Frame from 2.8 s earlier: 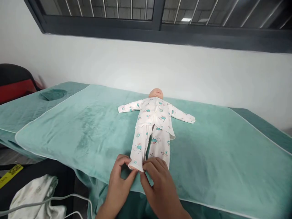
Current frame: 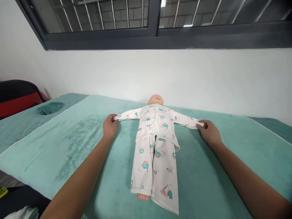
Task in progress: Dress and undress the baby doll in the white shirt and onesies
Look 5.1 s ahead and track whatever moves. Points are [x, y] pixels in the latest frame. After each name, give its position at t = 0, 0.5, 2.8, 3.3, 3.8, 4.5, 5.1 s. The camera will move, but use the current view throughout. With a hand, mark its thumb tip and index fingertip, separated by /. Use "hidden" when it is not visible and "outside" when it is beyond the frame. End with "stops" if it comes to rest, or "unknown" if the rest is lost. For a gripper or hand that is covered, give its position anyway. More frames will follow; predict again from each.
cream shirt with faint olive print: [24, 214] [24, 214] [170, 143] [286, 124] [230, 164] [227, 156] [227, 156]
left hand: [117, 120]/[118, 116] [123, 123]/[125, 114] [179, 136]/[171, 122] [141, 117]/[143, 116] [155, 108]/[157, 103] [152, 108]/[158, 104] [154, 114]/[158, 111]
right hand: [198, 125]/[199, 123] [191, 125]/[192, 118] [175, 163]/[187, 116] [282, 128]/[287, 101] [220, 148]/[216, 125] [160, 104]/[161, 109] [167, 113]/[167, 117]

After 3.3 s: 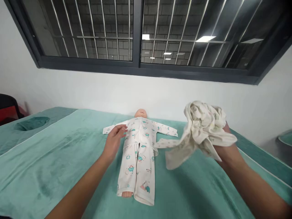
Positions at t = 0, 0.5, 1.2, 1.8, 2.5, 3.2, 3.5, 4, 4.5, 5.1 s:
cream shirt with faint olive print: [203, 128] [188, 158] [186, 152] stops
left hand: [125, 127]/[128, 127] [138, 120]/[140, 116] [137, 121]/[141, 117] [138, 126]/[141, 123] [137, 125]/[141, 123] [137, 127]/[140, 123] [138, 130]/[141, 128] [139, 130]/[141, 129] stops
right hand: [199, 130]/[202, 115] [181, 148]/[179, 131] [143, 117]/[144, 121] [147, 124]/[148, 127] [142, 126]/[143, 128] [145, 124]/[145, 126] [138, 132]/[143, 135] [142, 132]/[145, 135] [142, 129]/[143, 132] [144, 128]/[145, 130]

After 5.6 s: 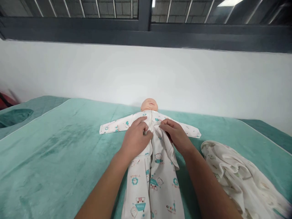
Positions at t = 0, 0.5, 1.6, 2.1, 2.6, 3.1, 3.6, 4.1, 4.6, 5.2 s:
baby doll: [151, 146] [151, 146] [151, 146] [151, 146] [148, 135] [155, 136] [155, 137] [155, 137] [151, 136] [142, 133]
white shirt with teal print: [152, 135] [152, 129] [151, 136] [149, 135] [147, 136] [147, 138] [152, 138] [156, 138] [159, 139] [167, 140]
left hand: [149, 131]/[147, 134] [110, 119]/[111, 121] [124, 119]/[126, 116] [125, 117]/[125, 120] [123, 119]/[123, 122] [122, 121]/[125, 110] [120, 124]/[123, 123] [146, 115]/[152, 109] [172, 129]/[173, 126] [161, 118]/[161, 114]
right hand: [161, 125]/[163, 130] [197, 123]/[195, 127] [172, 145]/[170, 131] [130, 121]/[131, 122] [130, 123]/[132, 120] [133, 119]/[135, 115] [171, 123]/[167, 118] [178, 123]/[176, 122] [180, 121]/[176, 120] [189, 124]/[186, 116]

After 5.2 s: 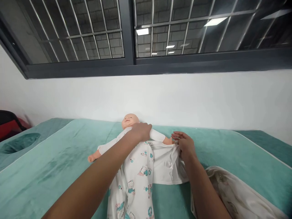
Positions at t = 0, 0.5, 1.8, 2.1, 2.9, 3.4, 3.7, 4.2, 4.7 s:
baby doll: [133, 153] [136, 159] stops
white shirt with teal print: [157, 160] [143, 154] stops
white pants with teal print: [132, 184] [132, 184] outside outside outside outside hidden hidden outside
left hand: [148, 138]/[149, 133] [158, 142]/[156, 138] [120, 177]/[114, 178] [119, 194]/[119, 181] outside outside unknown
right hand: [177, 142]/[174, 134] [181, 133]/[181, 130] [150, 174]/[159, 178] [150, 182]/[153, 182] outside outside unknown

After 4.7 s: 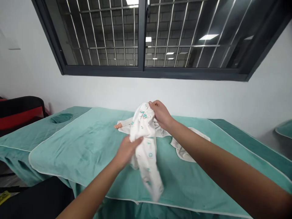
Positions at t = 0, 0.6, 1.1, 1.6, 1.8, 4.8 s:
baby doll: [139, 127] [139, 127] [143, 123] [110, 114] [106, 115] [107, 119]
white pants with teal print: [145, 143] [126, 154] [122, 137] [122, 137] [122, 137] hidden
left hand: [144, 136]/[143, 133] [133, 132]/[132, 129] [140, 122]/[142, 125] [106, 113]/[110, 117] [101, 115]/[105, 120] [117, 159]/[116, 151]

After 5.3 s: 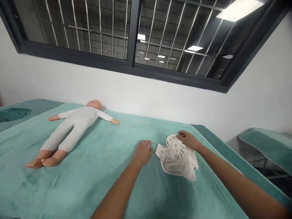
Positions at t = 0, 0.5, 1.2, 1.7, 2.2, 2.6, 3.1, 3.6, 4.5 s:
cream shirt with faint olive print: [178, 157] [166, 142] [149, 142] [143, 143] [145, 143] [132, 157] [150, 150] [143, 144] [133, 157]
cream pants with faint olive print: hidden hidden [154, 155] [171, 156] [191, 156] [211, 156] stops
left hand: [154, 149]/[155, 145] [148, 139]/[147, 132] [139, 133]/[145, 131] [132, 131]/[139, 129] [135, 133]/[136, 130] [145, 149]/[139, 149] [121, 117]/[132, 115] [107, 124]/[114, 123] [126, 137]/[126, 132]
right hand: [178, 137]/[177, 136] [162, 117]/[161, 118] [149, 147]/[153, 151] unknown

